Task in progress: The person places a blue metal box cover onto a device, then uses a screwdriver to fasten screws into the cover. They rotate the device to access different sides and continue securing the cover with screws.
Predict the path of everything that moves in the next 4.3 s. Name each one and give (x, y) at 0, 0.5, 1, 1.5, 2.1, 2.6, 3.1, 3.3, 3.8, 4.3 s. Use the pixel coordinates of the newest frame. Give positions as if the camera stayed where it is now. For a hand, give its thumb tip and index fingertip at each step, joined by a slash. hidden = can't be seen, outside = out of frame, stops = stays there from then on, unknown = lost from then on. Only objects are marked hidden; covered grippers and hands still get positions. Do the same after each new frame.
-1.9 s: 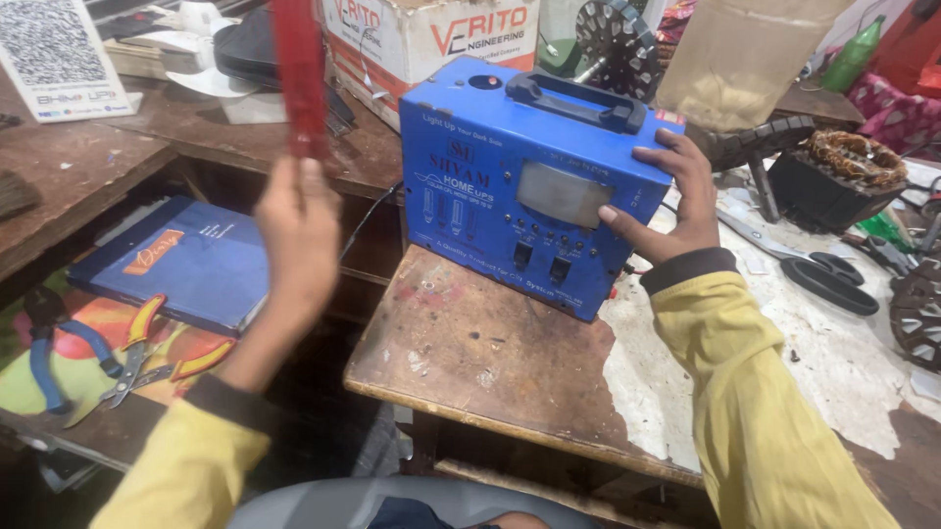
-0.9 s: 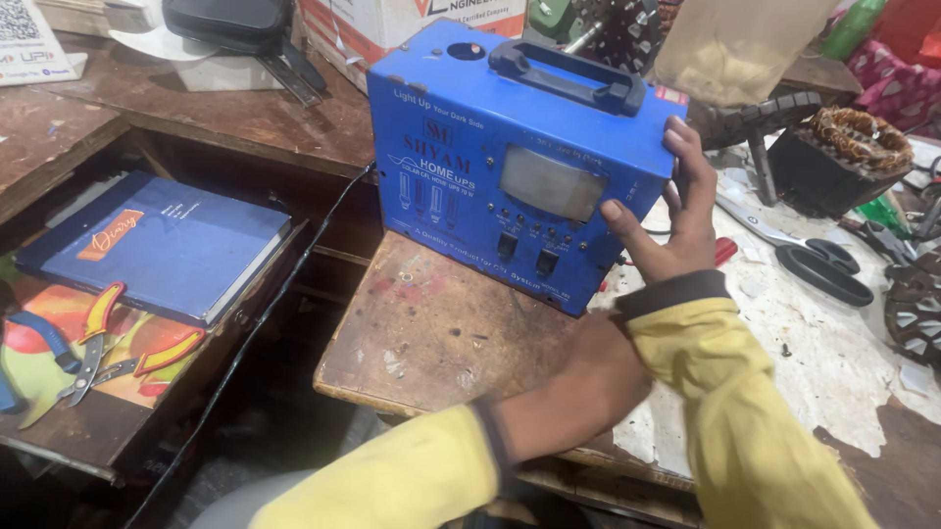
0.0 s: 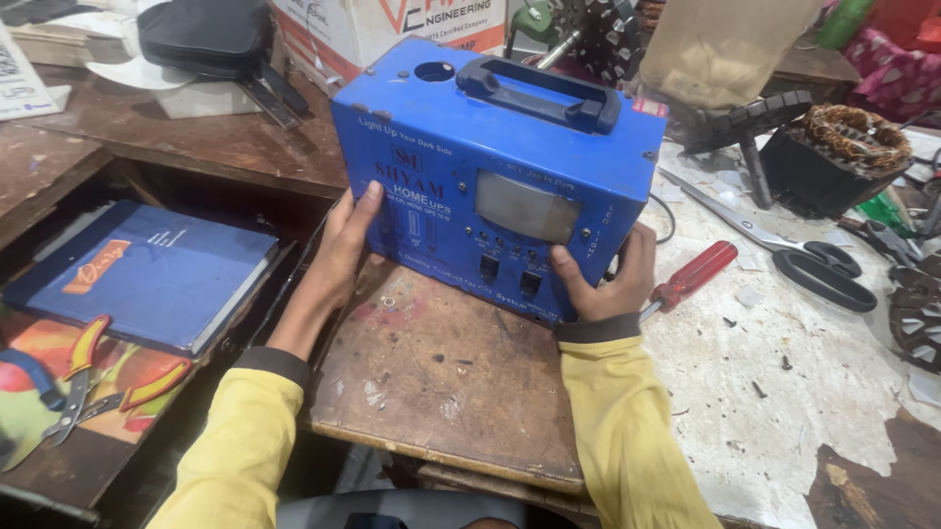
blue metal home UPS box: (493, 176) (539, 228) (541, 226) (538, 219) (553, 238) (550, 182) (554, 205) (550, 206) (529, 205) (520, 204)
left hand: (377, 189)/(392, 178) (347, 243)/(358, 205) (360, 222)/(420, 207) (365, 171)/(412, 135) (370, 159)/(414, 132) (415, 83)/(445, 102) (441, 113)/(442, 136) (434, 120)/(437, 142) (424, 122)/(421, 142) (620, 159)/(614, 98)
right hand: (555, 250)/(608, 220) (642, 294)/(659, 238) (650, 289)/(666, 234) (670, 250)/(670, 216) (704, 232)/(669, 191) (693, 140)/(656, 120) (686, 152)/(668, 160) (681, 161)/(657, 172) (670, 235)/(622, 250) (659, 253)/(625, 240)

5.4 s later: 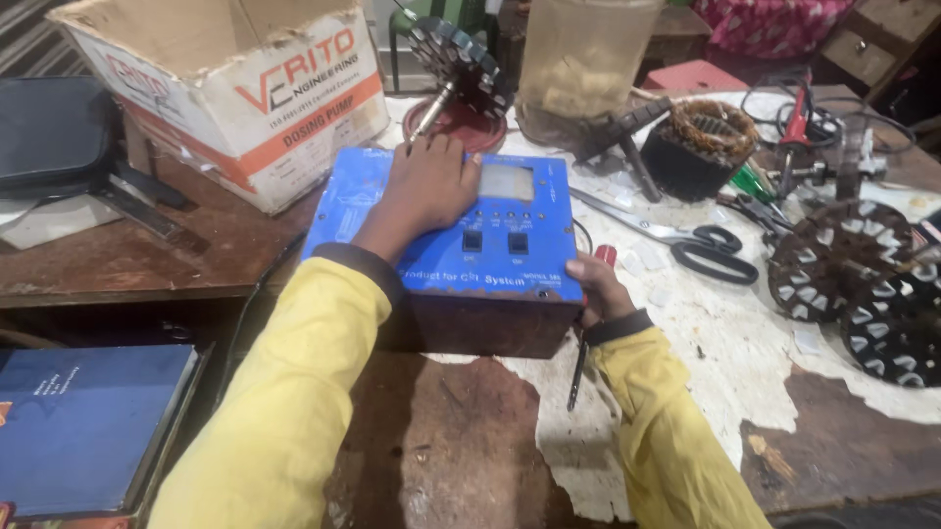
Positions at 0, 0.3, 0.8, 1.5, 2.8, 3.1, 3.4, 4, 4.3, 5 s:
blue metal home UPS box: (445, 247) (440, 238) (416, 237) (410, 234) (420, 241) (420, 242) (421, 240) (427, 238) stops
left hand: (484, 155)/(462, 151) (485, 149)/(462, 148) (482, 145)/(460, 147) (647, 341)/(657, 325) (554, 218)/(551, 212) (546, 218)/(550, 212) (550, 229)/(555, 217) (552, 219)/(570, 207) (553, 222)/(575, 207) (569, 216)/(584, 196)
right hand: (575, 266)/(542, 247) (557, 255)/(581, 215) (547, 260)/(556, 218) (546, 258)/(553, 214) (556, 271)/(561, 228) (557, 270)/(561, 227) (561, 271)/(564, 227) (565, 264)/(568, 223) stops

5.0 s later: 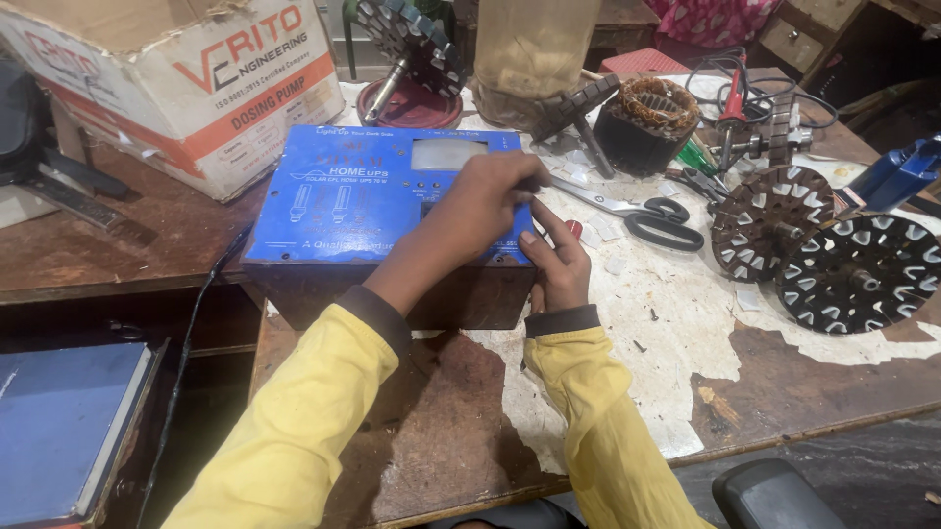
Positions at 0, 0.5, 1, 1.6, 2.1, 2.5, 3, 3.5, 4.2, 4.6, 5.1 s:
left hand: (527, 193)/(541, 173) (526, 195)/(526, 185) (521, 195)/(526, 182) (518, 193)/(541, 158) (515, 190)/(536, 162) (514, 194)/(539, 173) (530, 193)/(526, 166) (526, 194)/(528, 176) (515, 186)/(524, 171) (520, 197)/(528, 186) (545, 378)/(523, 357)

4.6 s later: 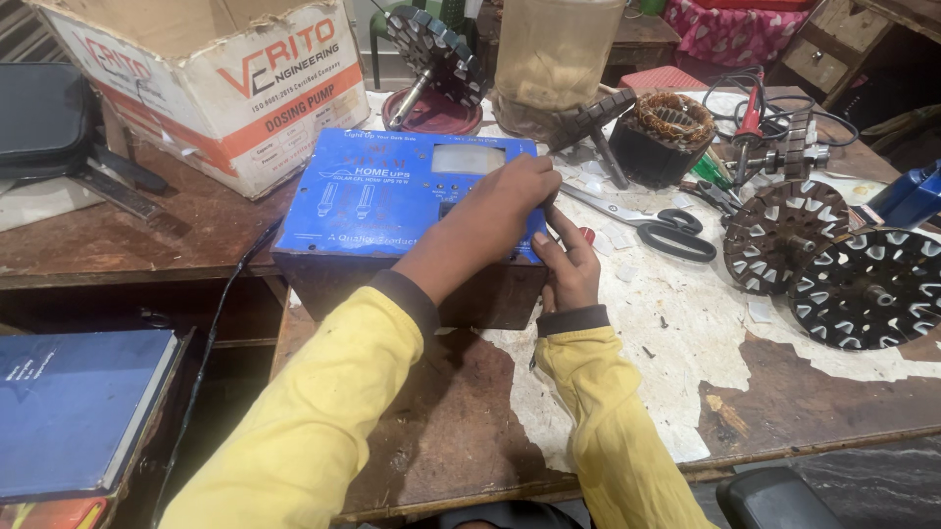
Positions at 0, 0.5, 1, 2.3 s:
red-handled screwdriver: (585, 237) (585, 237) (547, 329) (452, 54)
left hand: (535, 203)/(543, 192) (554, 382)/(533, 360) (486, 383)/(493, 371) (474, 39)/(434, 5)

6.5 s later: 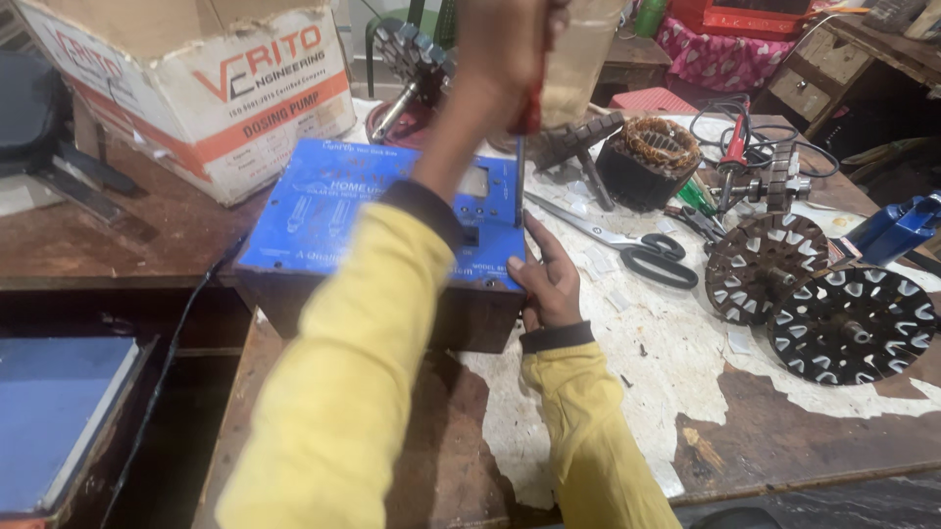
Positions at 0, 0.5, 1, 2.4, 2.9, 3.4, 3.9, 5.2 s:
blue metal home UPS box: (385, 240) (385, 240) (377, 239) (370, 234) (383, 232) (388, 232) (390, 231) (405, 231)
small dark screw: (641, 348) (641, 348) (641, 348) hidden hidden (491, 269) (491, 270) (505, 265)
right hand: (515, 266)/(523, 219) (517, 262)/(524, 215) (507, 261)/(517, 214) (503, 255)/(512, 216) (504, 247)/(521, 208) (528, 250)/(516, 224) (530, 250)/(518, 228) (540, 245)/(528, 226)

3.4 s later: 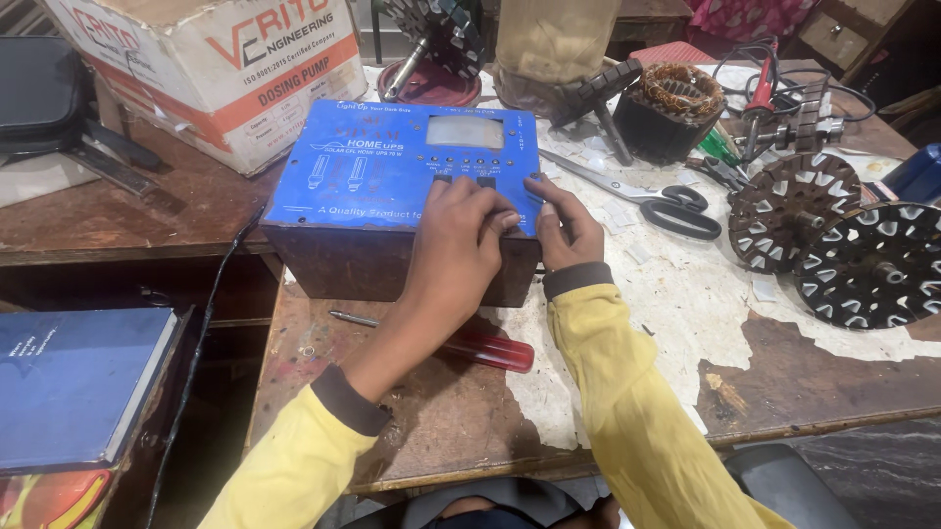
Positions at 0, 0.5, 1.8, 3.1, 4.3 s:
red-handled screwdriver: (459, 345) (459, 345) (459, 345) (435, 336) (481, 65)
left hand: (507, 216)/(503, 214) (506, 226)/(501, 221) (519, 221)/(526, 206) (497, 372)/(518, 332) outside
right hand: (545, 209)/(532, 184) (547, 209)/(534, 188) (557, 204)/(544, 185) (544, 220)/(508, 219) (541, 216)/(519, 216)

